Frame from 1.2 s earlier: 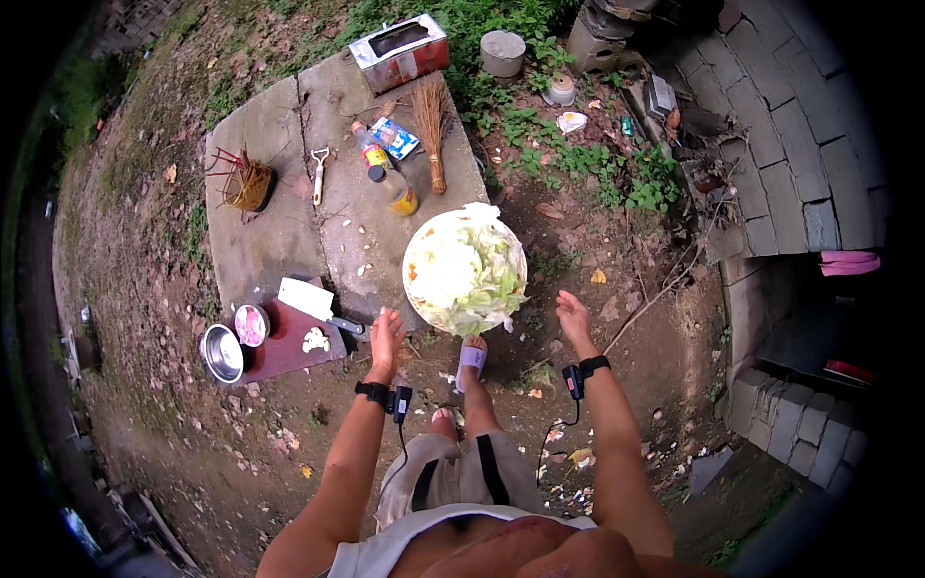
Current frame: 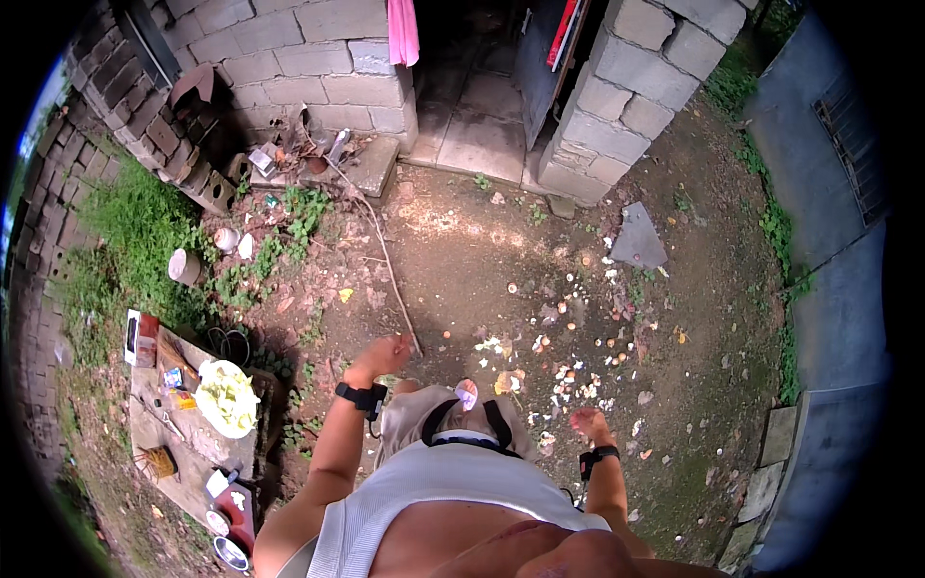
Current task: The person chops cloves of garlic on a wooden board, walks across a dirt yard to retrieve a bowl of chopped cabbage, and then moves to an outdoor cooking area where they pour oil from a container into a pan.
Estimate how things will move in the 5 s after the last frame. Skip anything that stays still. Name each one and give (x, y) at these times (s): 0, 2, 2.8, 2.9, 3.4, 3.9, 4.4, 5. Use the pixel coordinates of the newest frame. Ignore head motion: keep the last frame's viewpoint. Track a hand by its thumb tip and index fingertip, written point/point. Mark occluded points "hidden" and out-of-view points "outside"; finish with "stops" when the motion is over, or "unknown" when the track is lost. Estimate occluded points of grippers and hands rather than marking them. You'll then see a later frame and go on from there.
left hand: (412, 352)/(408, 345) outside outside outside outside outside outside outside
right hand: (580, 411)/(575, 412) (497, 11)/(495, 13) outside outside outside outside/(325, 2) (336, 25)/(332, 30) unknown

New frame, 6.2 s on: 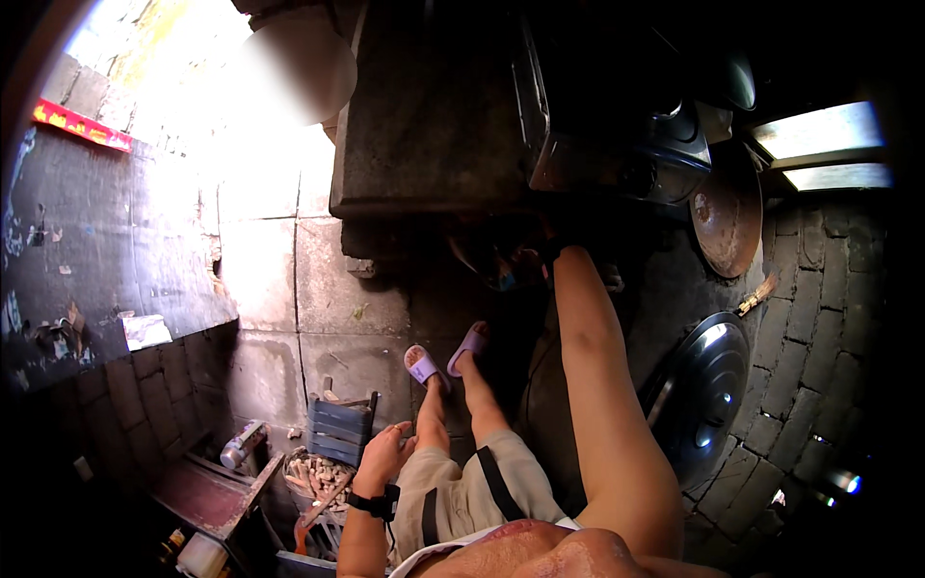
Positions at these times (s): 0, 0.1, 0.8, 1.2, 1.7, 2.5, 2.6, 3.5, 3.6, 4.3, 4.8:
left hand: (416, 440)/(407, 425) (414, 440)/(406, 425) (408, 439)/(399, 423) (413, 433)/(401, 409) (406, 434)/(393, 407) (420, 431)/(416, 400) (432, 440)/(427, 407) (449, 452)/(440, 430) (419, 443)/(411, 415) (394, 430)/(375, 410) (394, 450)/(382, 433)

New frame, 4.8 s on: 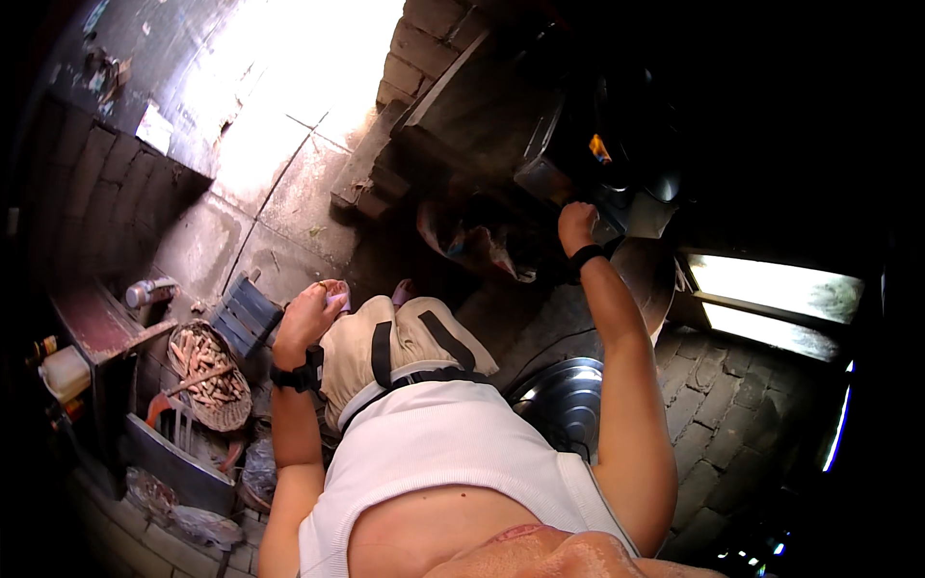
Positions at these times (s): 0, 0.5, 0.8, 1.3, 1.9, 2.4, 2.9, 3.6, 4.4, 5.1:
glass pan lid with knob: hidden hidden hidden (660, 117) (707, 146) (668, 337) (590, 361) stops
translucent plastic oil jug: (649, 218) (649, 218) (649, 218) (649, 218) (649, 218) (649, 218) (649, 218) (649, 218) (634, 216) (609, 291)
small round jug cap: hidden hidden hidden hidden hidden hidden (678, 209) (678, 209) (669, 233) (652, 272)
left hand: (341, 299)/(334, 286) (316, 315)/(307, 300) (303, 295)/(295, 277) (390, 221)/(380, 195) (401, 217)/(394, 197) (439, 210)/(441, 190) (508, 239)/(505, 220) (534, 254)/(525, 236) (515, 273)/(505, 257) (530, 264)/(532, 253)
right hand: (570, 215)/(569, 222) (573, 224)/(584, 225) (644, 220)/(649, 225) (658, 119)/(662, 114) (736, 143)/(729, 144) (692, 341)/(683, 346) (602, 356)/(596, 360) (588, 361)/(582, 364) (644, 218)/(646, 224) (610, 301)/(612, 303)

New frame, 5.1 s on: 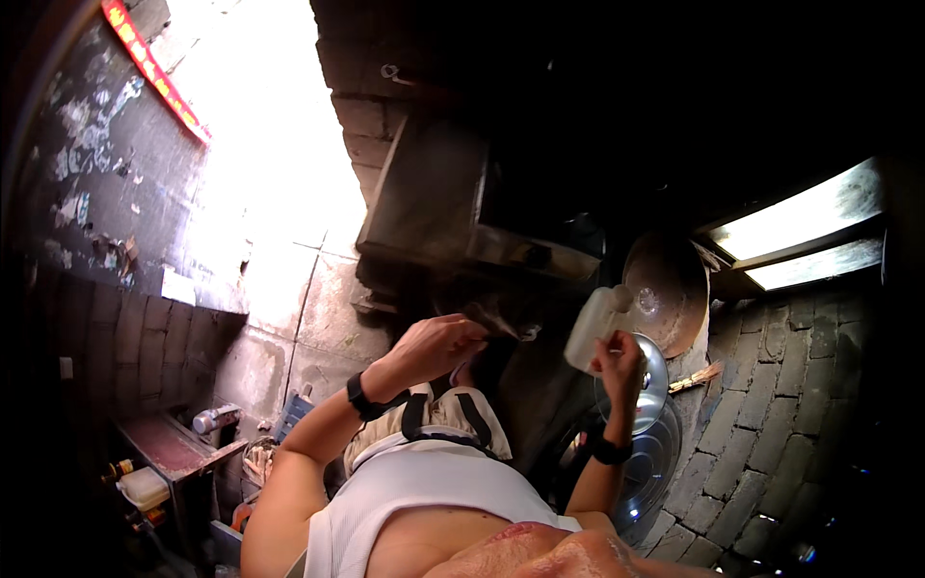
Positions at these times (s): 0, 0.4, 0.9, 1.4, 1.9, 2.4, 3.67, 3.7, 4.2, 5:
translucent plastic oil jug: (596, 328) (410, 322) (363, 346) (375, 363) (379, 356) (391, 344) (353, 339) (351, 340) (324, 343) (333, 297)
small round jug cap: (622, 298) (431, 308) (366, 320) (397, 349) (409, 337) (420, 328) (379, 327) (376, 326) (394, 224) (387, 225)
left hand: (480, 342)/(482, 330) (430, 362)/(429, 352) (360, 356)/(353, 351) (375, 376)/(367, 371) (384, 377)/(378, 370) (400, 362)/(392, 358) (356, 354)/(351, 350) (354, 355)/(350, 350) (321, 352)/(315, 347) (309, 297)/(303, 295)
right hand: (597, 340)/(604, 339) (432, 357)/(438, 350) (387, 319)/(397, 300) (390, 353)/(414, 341) (408, 356)/(410, 332) (424, 349)/(420, 324) (383, 336)/(377, 314) (383, 336)/(374, 314) (389, 232)/(396, 210) (546, 159)/(574, 171)

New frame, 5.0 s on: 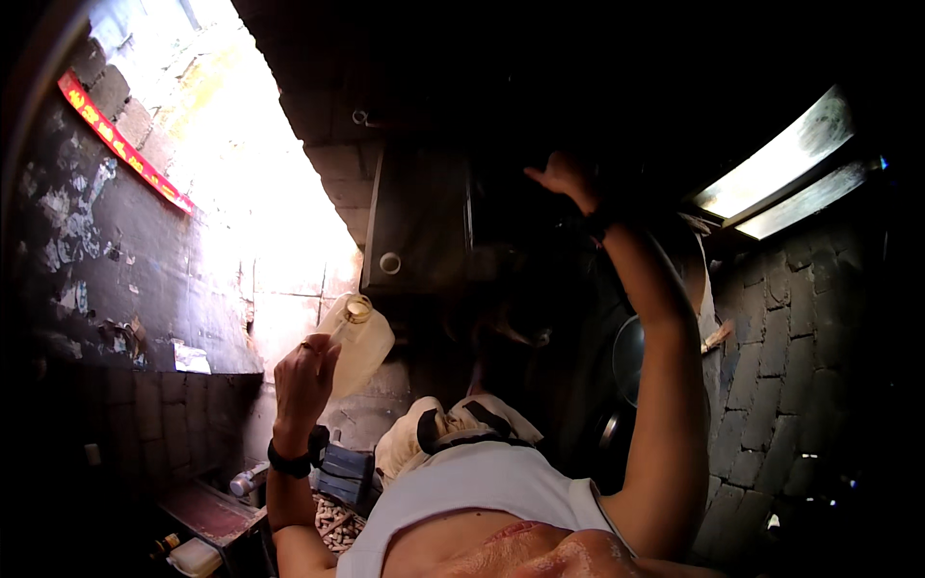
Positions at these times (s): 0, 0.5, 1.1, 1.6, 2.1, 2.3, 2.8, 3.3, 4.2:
translucent plastic oil jug: (354, 344) (358, 316) (410, 161) (470, 174) (468, 165) (464, 167) (448, 169) (443, 166) (435, 112)
long metal spatula: hidden hidden (691, 231) (675, 207) (672, 214) (670, 215) (665, 216) (660, 217) (665, 228)
left hand: (333, 348)/(326, 348) (303, 299)/(292, 298) (419, 89)/(406, 92) (509, 129)/(496, 129) (515, 130)/(494, 132) (511, 131)/(490, 134) (491, 137)/(473, 134) (483, 132)/(470, 133) (482, 79)/(467, 73)
right hand: (527, 172)/(556, 178) (546, 162)/(549, 170) (706, 250)/(685, 250) (708, 282)/(689, 273) (705, 285)/(687, 278) (705, 284)/(685, 278) (700, 285)/(682, 278) (695, 282)/(676, 278) (698, 289)/(683, 286)

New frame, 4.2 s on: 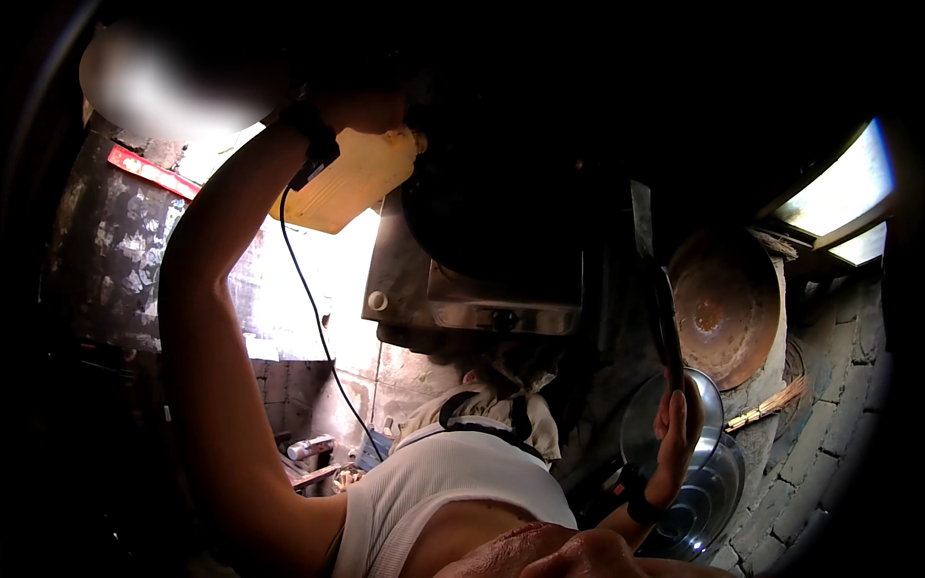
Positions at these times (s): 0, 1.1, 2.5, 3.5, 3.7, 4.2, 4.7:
translucent plastic oil jug: (350, 176) (348, 257) (355, 319) (332, 382) (330, 384) stops
long metal spatula: (656, 286) (625, 284) (594, 283) (575, 275) hidden hidden hidden
left hand: (396, 121)/(383, 118) (393, 205)/(381, 202) (346, 281)/(347, 282) (320, 381)/(320, 375) stops
right hand: (681, 388)/(668, 375) (661, 384)/(648, 369) (605, 289)/(609, 257) (539, 255)/(526, 221) (602, 284)/(582, 251) (598, 299)/(579, 261) (384, 322)/(374, 298)

